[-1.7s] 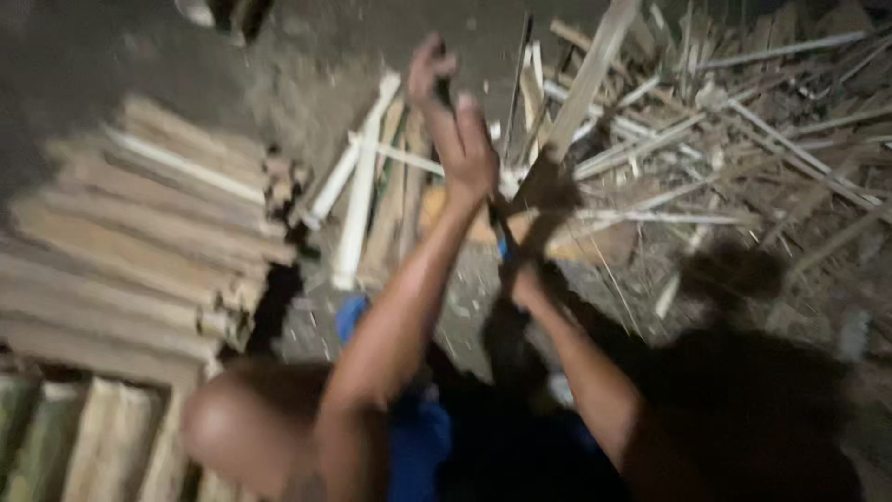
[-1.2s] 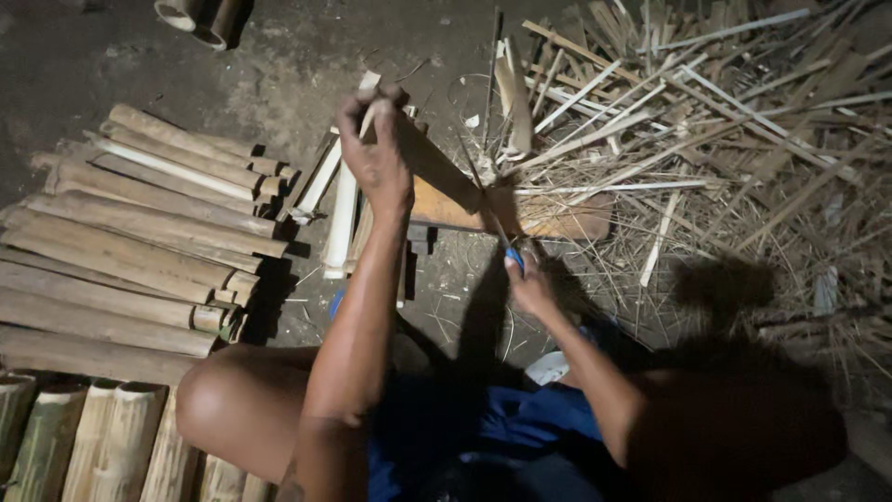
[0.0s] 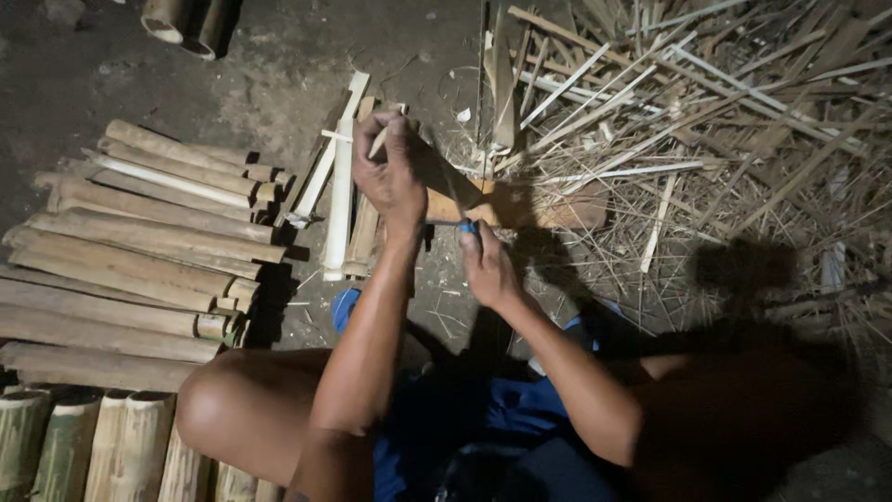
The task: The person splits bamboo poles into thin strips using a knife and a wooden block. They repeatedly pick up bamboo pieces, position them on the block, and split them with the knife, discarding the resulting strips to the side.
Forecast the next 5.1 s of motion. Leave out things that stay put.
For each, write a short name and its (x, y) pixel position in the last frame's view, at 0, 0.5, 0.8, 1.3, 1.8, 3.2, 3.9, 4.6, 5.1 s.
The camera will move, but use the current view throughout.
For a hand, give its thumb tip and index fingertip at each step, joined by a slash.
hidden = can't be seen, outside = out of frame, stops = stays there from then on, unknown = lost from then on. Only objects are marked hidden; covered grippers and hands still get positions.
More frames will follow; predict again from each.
machete with blue handle: (447, 174) (456, 169) (454, 170) (445, 155) (482, 190) (453, 160) (483, 203) (447, 178) (451, 174)
split bamboo slat: (429, 165) (432, 157) (435, 158) (430, 142) (425, 152) (430, 156) (407, 170) (412, 155) (416, 145)
left hand: (392, 122)/(396, 118) (418, 130)/(404, 110) (424, 116)/(406, 108) (418, 104)/(402, 107) (390, 97)/(371, 96) (389, 99)/(391, 92) (352, 113)/(364, 108) (374, 115)/(392, 121) (424, 138)/(365, 98)
right hand: (473, 240)/(481, 231) (491, 241)/(486, 258) (480, 241)/(481, 248) (471, 216)/(472, 236) (494, 243)/(499, 254) (486, 238)/(482, 243) (492, 250)/(497, 250) (491, 246)/(490, 251) (490, 248)/(486, 263)

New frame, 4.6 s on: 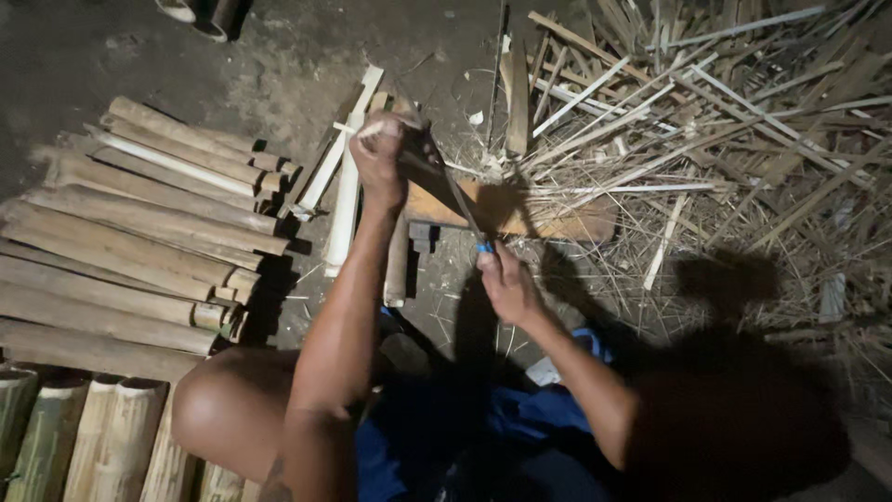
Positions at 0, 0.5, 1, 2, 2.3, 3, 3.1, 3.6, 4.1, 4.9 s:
machete with blue handle: (456, 188) (460, 184) (474, 200) (414, 194) (364, 224) (362, 214) (363, 205) (418, 137) (555, 137) (555, 145)
split bamboo slat: (425, 167) (429, 156) (426, 164) (268, 119) (242, 206) (186, 156) stops
pale split bamboo slat: (343, 209) (343, 209) (343, 209) (343, 209) (343, 209) (352, 198) (353, 190) (260, 93) (514, 170) (543, 192)
left hand: (390, 127)/(407, 133) (438, 151)/(381, 108) (427, 137)/(368, 127) (353, 177)/(324, 180) (330, 234)/(308, 246) (357, 234)/(353, 237) (360, 237)/(354, 237) (358, 170)/(320, 144) (521, 196)/(507, 136) (543, 215)/(541, 157)
right hand: (497, 259)/(495, 262) (496, 260)/(491, 274) (494, 254)/(494, 258) (445, 241)/(447, 260) (400, 258)/(408, 275) (396, 257)/(407, 270) (397, 252)/(410, 266) (438, 221)/(441, 227) (559, 239)/(572, 202) (566, 251)/(580, 221)

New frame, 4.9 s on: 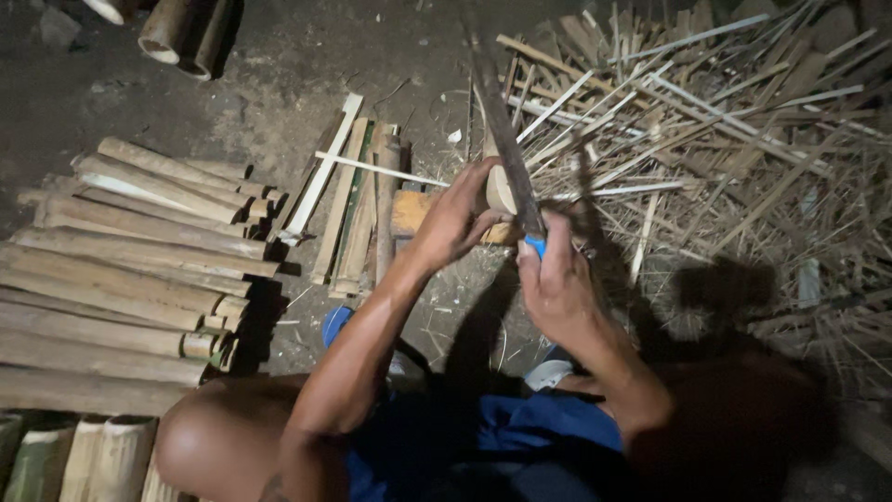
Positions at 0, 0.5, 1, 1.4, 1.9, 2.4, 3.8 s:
machete with blue handle: (507, 146) (499, 152) (489, 102) (442, 114) (448, 166) (456, 180) (466, 163)
pale split bamboo slat: (499, 192) (499, 190) (480, 167) (465, 143) (481, 142) (523, 140) (445, 157)
left hand: (506, 216)/(498, 159) (504, 200)/(486, 147) (396, 20)/outside (439, 52)/(395, 59) (437, 106)/(407, 113) (451, 117)/(425, 123) (391, 99)/(353, 65)
right hand: (528, 249)/(539, 218) (532, 233)/(547, 201) (546, 192)/(561, 182) (513, 193)/(521, 169) (501, 206)/(505, 179) (505, 220)/(507, 193) (477, 228)/(483, 211)

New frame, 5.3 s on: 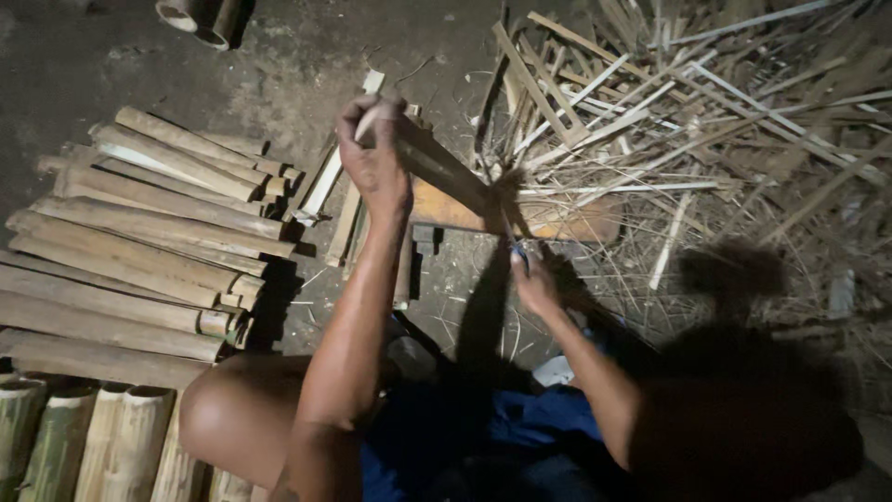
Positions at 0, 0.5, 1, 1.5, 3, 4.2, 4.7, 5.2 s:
machete with blue handle: (499, 206) (490, 179) (467, 168) (483, 195) (499, 209) (445, 183) (490, 208) (491, 212)
pale split bamboo slat: (432, 165) (470, 187) (452, 168) (461, 184) (424, 139) (445, 189) (439, 175) (446, 184)
left hand: (389, 114)/(377, 99) (469, 158)/(458, 148) (429, 127)/(422, 122) (446, 152)/(432, 124) (439, 154)/(416, 131) (381, 137)/(405, 131) (363, 125)/(385, 118) (399, 128)/(421, 137)
right hand: (512, 255)/(521, 252) (524, 259)/(520, 269) (503, 254)/(501, 250) (514, 258)/(511, 274) (515, 261)/(513, 277) (489, 270)/(490, 266) (502, 266)/(510, 258) (510, 261)/(510, 256)

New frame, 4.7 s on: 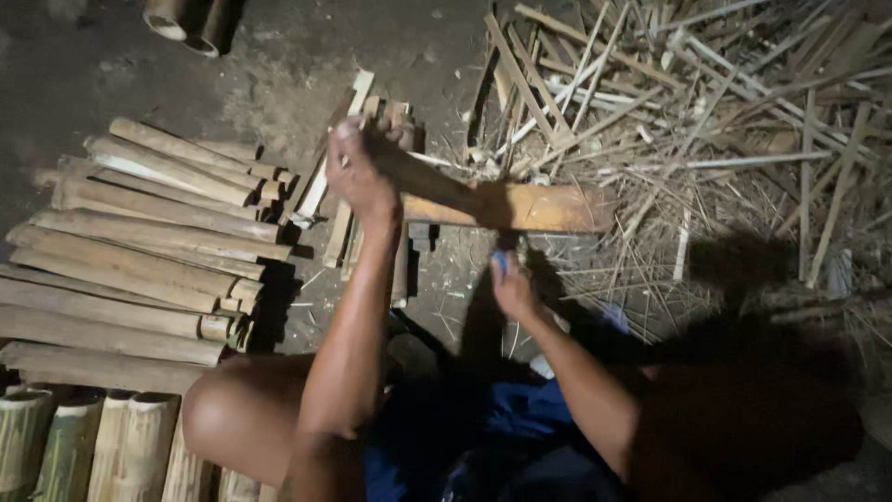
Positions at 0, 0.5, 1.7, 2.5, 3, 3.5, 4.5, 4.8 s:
machete with blue handle: (481, 209) (481, 213) (475, 183) (426, 198) (357, 226) (351, 209) (435, 146) (491, 133)
pale split bamboo slat: (424, 177) (430, 186) (440, 167) (276, 132) (157, 194) (178, 170) stops
gray-brown split bamboo slat: (315, 160) (315, 160) (315, 160) (315, 160) (315, 160) (315, 160) (278, 104) (373, 122)
left hand: (346, 132)/(368, 124) (381, 133)/(404, 141) (428, 124)/(376, 101) (368, 191)/(336, 190) (274, 220)/(246, 238) (303, 202)/(285, 191) (307, 158)/(285, 141) (379, 121)/(360, 96)
right hand: (495, 266)/(503, 258) (502, 261)/(502, 256) (498, 249)/(500, 245) (458, 243)/(462, 264) (397, 258)/(408, 274) (395, 244)/(403, 260) (445, 231)/(448, 238) (507, 238)/(506, 228)

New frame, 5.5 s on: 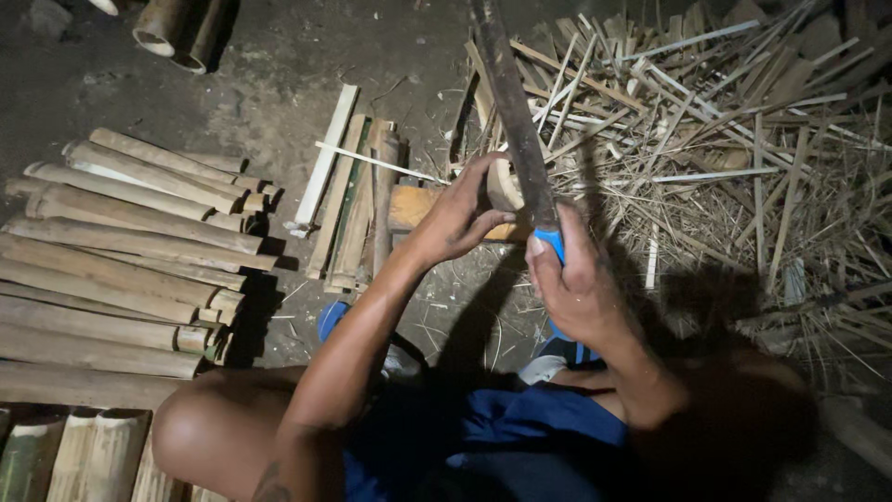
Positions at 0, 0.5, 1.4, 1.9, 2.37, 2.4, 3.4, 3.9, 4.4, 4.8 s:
machete with blue handle: (519, 132) (520, 130) (541, 109) (492, 115) (433, 167) (433, 166) (462, 174) (515, 112) (474, 183) (502, 91)
gray-brown split bamboo slat: (505, 187) (507, 190) (512, 151) (491, 150) (458, 172) (457, 165) (404, 114) (509, 57) (407, 106) (478, 128)
left hand: (513, 217)/(503, 154) (517, 218)/(509, 153) (502, 210)/(475, 138) (396, 30)/(389, 7) (410, 75)/(392, 86) (413, 75)/(391, 86) (366, 64)/(366, 51) (479, 33)/outside (372, 45)/(342, 5) (427, 48)/(391, 13)
right hand: (536, 242)/(536, 216) (540, 250)/(540, 215) (574, 224)/(590, 198) (552, 188)/(565, 184) (507, 215)/(507, 199) (501, 209)/(501, 189) (474, 248)/(483, 238) (500, 205)/(508, 189) (481, 244)/(481, 240) (504, 180)/(510, 159)

